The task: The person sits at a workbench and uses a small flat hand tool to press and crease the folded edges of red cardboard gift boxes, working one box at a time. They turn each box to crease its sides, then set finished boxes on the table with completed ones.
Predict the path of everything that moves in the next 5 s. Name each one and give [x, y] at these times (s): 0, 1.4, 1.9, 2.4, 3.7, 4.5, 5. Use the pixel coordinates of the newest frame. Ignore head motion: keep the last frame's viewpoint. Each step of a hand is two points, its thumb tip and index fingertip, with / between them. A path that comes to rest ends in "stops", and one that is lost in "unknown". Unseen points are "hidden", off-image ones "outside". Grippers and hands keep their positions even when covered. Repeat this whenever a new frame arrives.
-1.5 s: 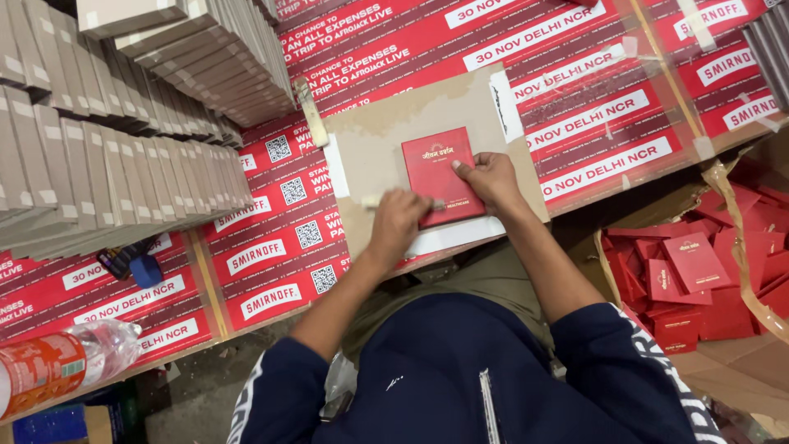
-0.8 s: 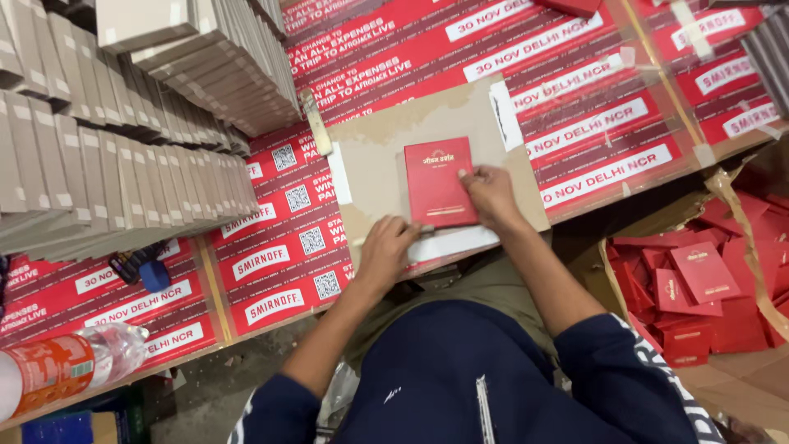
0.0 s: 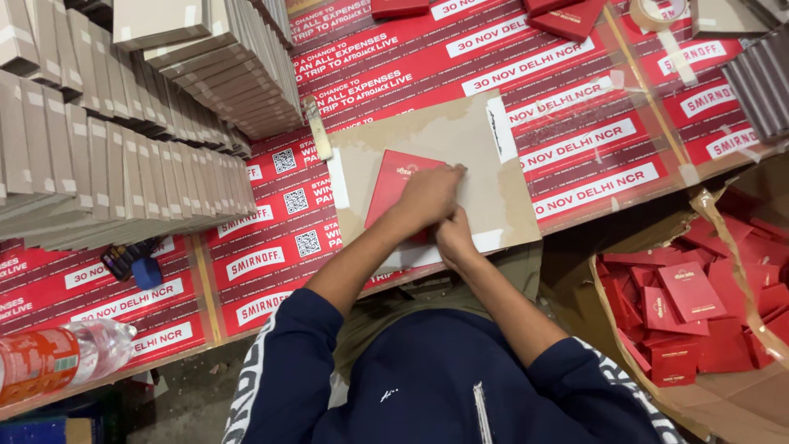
red gift box with gold lettering: [404, 191] [427, 169] [428, 168] [424, 172] [424, 193] [406, 200] [417, 194]
small flat grey creasing tool: [449, 174] [377, 206] [395, 193] [350, 191] [381, 170] [414, 211] [410, 192]
left hand: [441, 191]/[446, 164] [370, 222]/[373, 201] [406, 214]/[410, 192] [354, 200]/[351, 183] [393, 172]/[383, 170] [455, 221]/[465, 205] [415, 205]/[424, 190]
right hand: [429, 205]/[423, 196] [438, 182]/[442, 171] [438, 186]/[444, 176] [439, 205]/[437, 191] [421, 260]/[421, 233] [419, 268]/[418, 241] [415, 260]/[420, 237]

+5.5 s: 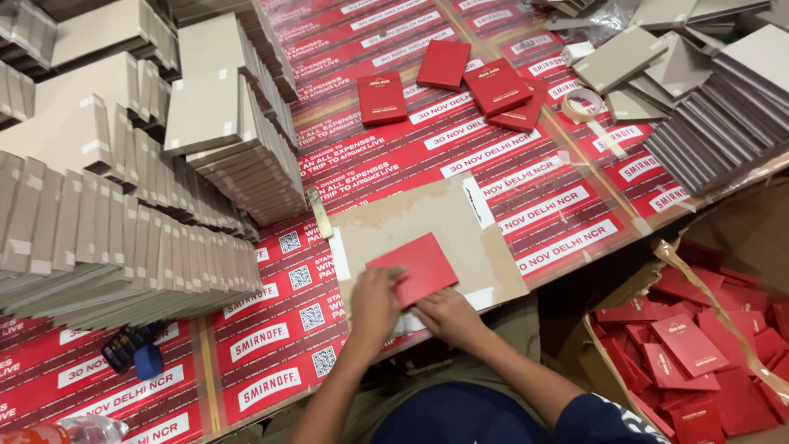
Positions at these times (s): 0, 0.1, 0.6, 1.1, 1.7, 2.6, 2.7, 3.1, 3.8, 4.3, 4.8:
red gift box with gold lettering: [413, 269] [415, 277] [427, 296] [428, 303] [424, 292] [419, 284] [422, 282] [406, 273] [394, 280] [394, 278] [412, 286]
small flat grey creasing tool: [390, 276] [376, 282] [412, 311] [383, 276] [396, 276] [417, 276] [422, 272] [366, 242] [377, 261] [382, 259] [384, 301]
left hand: [395, 291]/[400, 278] [377, 289]/[377, 277] [419, 310]/[424, 306] [388, 283]/[384, 270] [458, 338]/[467, 299] [410, 294]/[405, 269] [417, 292]/[414, 266] [366, 267]/[361, 241] [369, 293]/[377, 254] [383, 298]/[383, 259] [391, 318]/[380, 266]
right hand: [417, 317]/[415, 301] [417, 316]/[418, 302] [415, 317]/[425, 291] [436, 332]/[431, 286] [436, 313]/[433, 287] [429, 298]/[438, 272] [430, 295]/[435, 275] [422, 297]/[422, 294] [411, 303]/[408, 295] [414, 301]/[412, 300] [439, 279]/[427, 275]

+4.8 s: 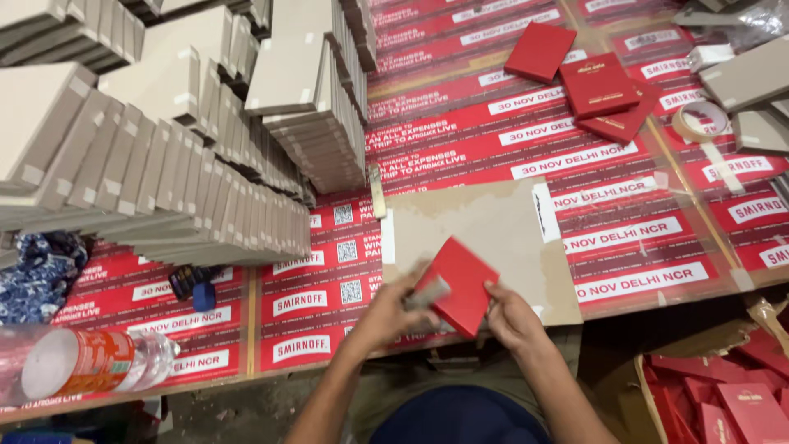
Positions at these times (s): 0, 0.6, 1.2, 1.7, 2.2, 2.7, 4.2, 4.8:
red gift box with gold lettering: [457, 285] [445, 287] [451, 270] [445, 269] [448, 273] [421, 265] outside outside
red gift box with gold lettering: [598, 85] [598, 85] [598, 85] [598, 85] [598, 85] [598, 85] [598, 85] [606, 71]
small flat grey creasing tool: [427, 295] [418, 265] [424, 241] [489, 298] [412, 251] [444, 274] [468, 239] [467, 243]
left hand: [430, 314]/[429, 259] [445, 292]/[434, 277] [429, 255]/[426, 228] [472, 320]/[494, 285] [405, 264]/[405, 236] [455, 280]/[454, 272] [455, 258]/[469, 232] [449, 258]/[463, 234]
right hand: [486, 282]/[474, 275] [490, 309]/[486, 296] [466, 289]/[470, 279] [462, 299]/[465, 290] [467, 295]/[469, 287] [465, 307]/[483, 288] [658, 341]/[672, 341] [575, 111]/[622, 94]

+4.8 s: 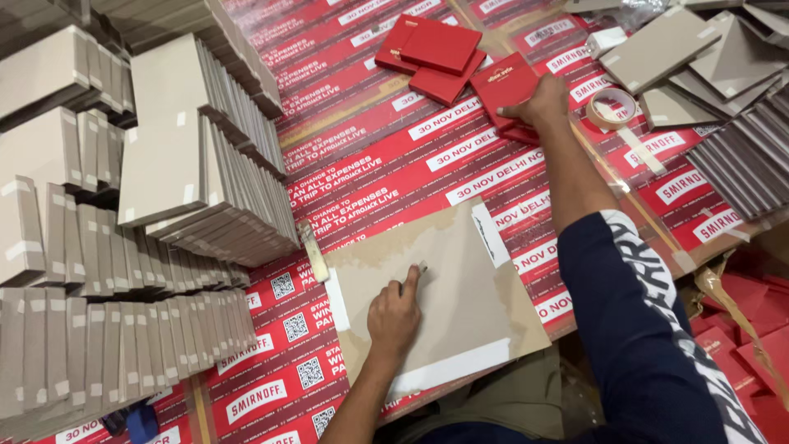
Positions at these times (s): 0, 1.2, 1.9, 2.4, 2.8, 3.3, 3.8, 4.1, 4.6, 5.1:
red gift box with gold lettering: [508, 89] [434, 336] [391, 380] [426, 350] [413, 342] [415, 320] [409, 328] [409, 319] [411, 327] [408, 388]
small flat grey creasing tool: [419, 273] [386, 287] [384, 315] [389, 305] [397, 277] [458, 340] [357, 256] [431, 306] [347, 261] [378, 284]
left hand: [406, 293]/[413, 265] [391, 297]/[388, 285] [407, 329]/[401, 310] [396, 321]/[387, 293] [385, 305]/[391, 269] [439, 369]/[455, 328] [355, 276]/[358, 245] [418, 342]/[431, 299] [350, 273]/[348, 244] [403, 319]/[399, 293]
right hand: [492, 113]/[533, 87] [476, 320]/[492, 278] [465, 315]/[466, 296] [467, 317]/[468, 307] [441, 318]/[441, 308] [446, 322]/[443, 322] [432, 311]/[433, 315] [437, 316]/[436, 321] [434, 307]/[434, 301] [452, 321]/[443, 307]

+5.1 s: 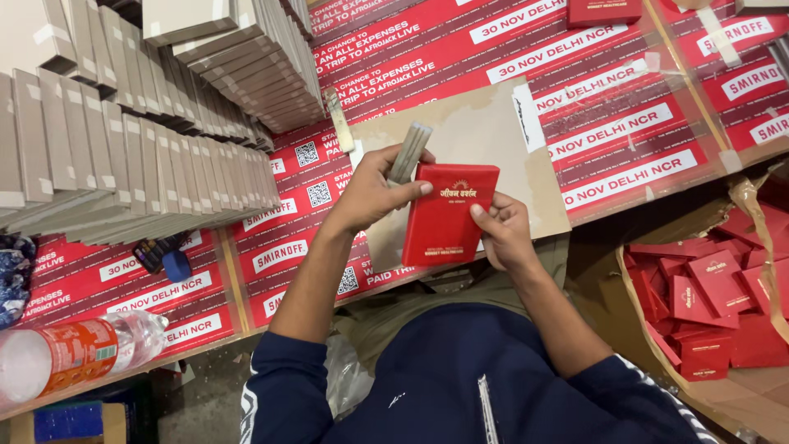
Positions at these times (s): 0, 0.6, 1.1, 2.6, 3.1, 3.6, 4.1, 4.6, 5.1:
red gift box with gold lettering: [449, 213] [465, 294] [478, 290] [473, 303] [471, 184] [474, 182] [473, 184] [460, 193] [450, 178]
small flat grey creasing tool: [409, 153] [399, 237] [397, 273] [385, 300] [425, 163] [440, 167] [433, 157] [481, 245] [398, 175]
left hand: [431, 190]/[429, 166] [454, 271]/[446, 243] [464, 295]/[446, 272] [462, 307]/[440, 288] [419, 188]/[420, 146] [424, 200]/[451, 148] [417, 191]/[439, 139] [457, 265]/[486, 226] [388, 192]/[392, 173]
right hand: [475, 207]/[467, 194] [492, 262]/[468, 251] [505, 269]/[483, 253] [500, 277]/[476, 257] [475, 199]/[486, 192] [475, 199]/[485, 197] [474, 199]/[483, 198] [468, 207]/[468, 196] [434, 245]/[449, 205]

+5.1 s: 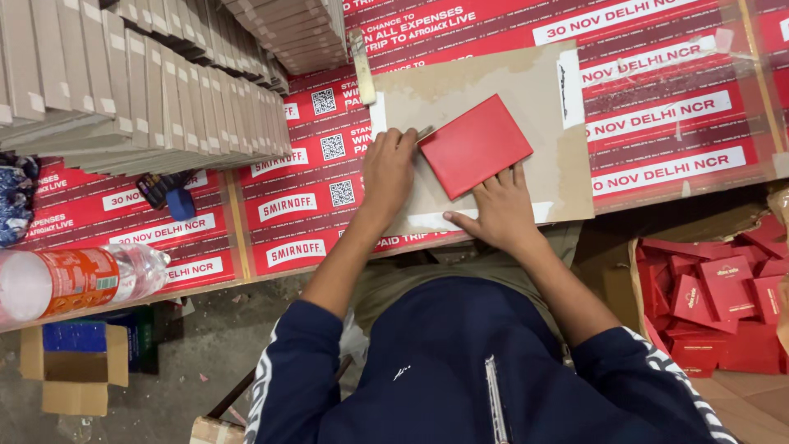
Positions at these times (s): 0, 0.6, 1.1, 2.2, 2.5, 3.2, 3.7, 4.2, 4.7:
red gift box with gold lettering: [475, 146] [475, 148] [474, 146] [457, 146] [471, 139] [444, 143] [442, 145] [445, 140] [460, 134]
small flat grey creasing tool: [419, 136] [452, 179] [430, 139] [509, 113] [417, 119] [477, 94] [457, 120] [478, 160] [435, 108]
left hand: [406, 153]/[413, 133] [444, 201]/[444, 175] [421, 162]/[422, 141] [501, 139]/[504, 126] [441, 129]/[436, 125] [476, 114]/[478, 98] [482, 127]/[486, 109] [490, 166]/[504, 151] [436, 129]/[432, 122]
right hand: [447, 214]/[469, 175] [454, 226]/[468, 171] [435, 231]/[461, 163] [437, 219]/[450, 178] [431, 222]/[450, 168] [434, 223]/[445, 164] [436, 227]/[445, 173] [441, 215]/[442, 170] [489, 167]/[505, 142]

